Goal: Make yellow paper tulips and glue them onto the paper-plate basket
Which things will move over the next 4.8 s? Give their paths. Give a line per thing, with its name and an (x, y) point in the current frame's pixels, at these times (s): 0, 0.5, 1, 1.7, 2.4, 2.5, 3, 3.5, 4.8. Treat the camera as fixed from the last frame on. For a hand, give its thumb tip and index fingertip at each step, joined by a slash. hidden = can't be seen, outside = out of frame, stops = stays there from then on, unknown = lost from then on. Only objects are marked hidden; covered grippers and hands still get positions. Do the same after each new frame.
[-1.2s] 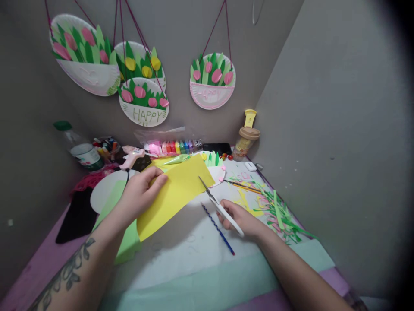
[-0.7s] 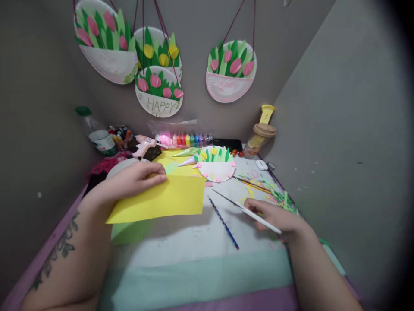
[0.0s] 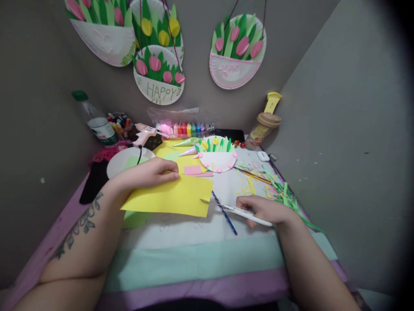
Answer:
yellow paper sheet: (173, 196) (174, 200) (172, 180) (186, 171) (190, 178) (190, 178) (190, 177) (193, 180) (184, 174)
white-handled scissors: (237, 211) (238, 215) (240, 206) (229, 185) (230, 186) (230, 186) (229, 187) (255, 167) (229, 144)
small yellow paper tulip cutout: hidden hidden hidden hidden hidden hidden hidden (226, 173) (202, 155)
left hand: (180, 176)/(174, 181) (181, 178)/(175, 185) (173, 164)/(167, 169) (181, 153)/(176, 161) (189, 159)/(183, 167) (189, 159)/(183, 167) (189, 159)/(184, 166) (192, 163)/(186, 169) (205, 152)/(199, 156)
right hand: (246, 227)/(245, 216) (248, 231)/(247, 219) (247, 221)/(245, 210) (231, 208)/(230, 197) (232, 206)/(232, 197) (231, 206)/(231, 196) (230, 206)/(230, 196) (241, 186)/(239, 178) (209, 161)/(216, 159)

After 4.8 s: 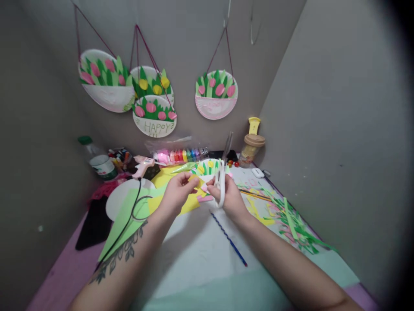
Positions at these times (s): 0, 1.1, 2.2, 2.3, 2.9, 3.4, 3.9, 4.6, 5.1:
white-handled scissors: (223, 170) (198, 194) stops
small yellow paper tulip cutout: (200, 183) (190, 179) (190, 178) (190, 178) (189, 178) stops
left hand: (202, 181)/(197, 184) (188, 174)/(179, 164) (189, 174)/(180, 165) (189, 175)/(180, 166) (188, 174)/(179, 165) stops
right hand: (207, 188)/(213, 186) (193, 210)/(196, 204) (193, 211)/(198, 206) (192, 211)/(199, 206) (192, 212)/(198, 206) (192, 212)/(196, 205) (195, 214)/(198, 205) (197, 213)/(198, 203) (199, 213)/(199, 205)

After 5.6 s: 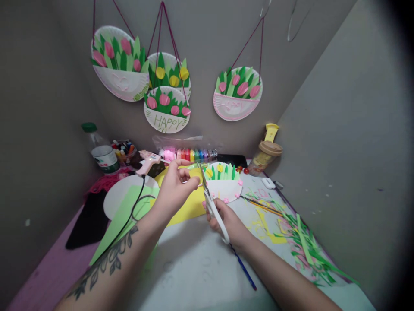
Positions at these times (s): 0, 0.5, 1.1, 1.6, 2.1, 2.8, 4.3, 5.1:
small yellow paper tulip cutout: (201, 181) (200, 181) (200, 180) (198, 178) (197, 178) (195, 177) stops

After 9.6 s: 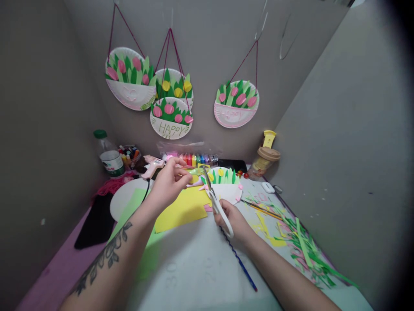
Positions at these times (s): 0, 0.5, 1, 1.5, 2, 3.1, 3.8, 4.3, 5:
white-handled scissors: (214, 199) (281, 230) (249, 224) (247, 221) (246, 217) hidden (266, 247) stops
small yellow paper tulip cutout: (194, 179) (203, 192) (202, 230) (202, 230) (203, 233) (200, 232) stops
left hand: (192, 177)/(186, 168) (196, 194)/(200, 179) (197, 220)/(208, 210) (194, 214)/(201, 213) (196, 237)/(201, 230) (196, 238)/(200, 232) (172, 223)/(172, 216) (160, 219)/(159, 204) (88, 235)/(95, 214)
right hand: (213, 219)/(219, 215) (282, 244)/(273, 249) (257, 241)/(259, 230) unknown

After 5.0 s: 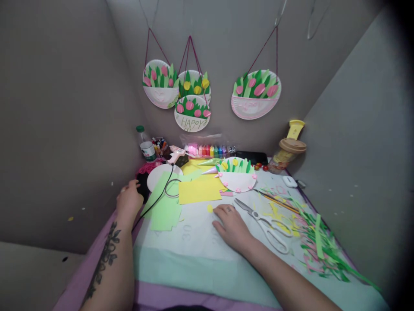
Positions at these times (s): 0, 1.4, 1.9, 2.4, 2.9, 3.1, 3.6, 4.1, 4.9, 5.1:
small yellow paper tulip cutout: (210, 208) (210, 208) (210, 208) (210, 208) (210, 208) (210, 208) (216, 210) (234, 211) stops
blue pencil: (242, 229) (242, 229) (242, 229) (247, 247) (263, 226) (259, 227) (242, 226) (251, 224) (250, 216) (249, 218)
left hand: (136, 195)/(139, 183) (126, 203)/(133, 195) (126, 202)/(132, 191) (126, 201)/(133, 191) (179, 201)/(182, 200) (202, 210)/(205, 206) (212, 211)/(214, 210) (169, 203)/(169, 202) (131, 203)/(136, 192) (131, 204)/(137, 192)
right hand: (217, 221)/(215, 213) (238, 217)/(234, 210) (238, 217)/(234, 210) (238, 217)/(234, 210) (242, 212)/(242, 209) (235, 212)/(238, 212) (226, 213)/(228, 209) (236, 207)/(238, 206) (243, 203)/(245, 201) (243, 203)/(245, 201)

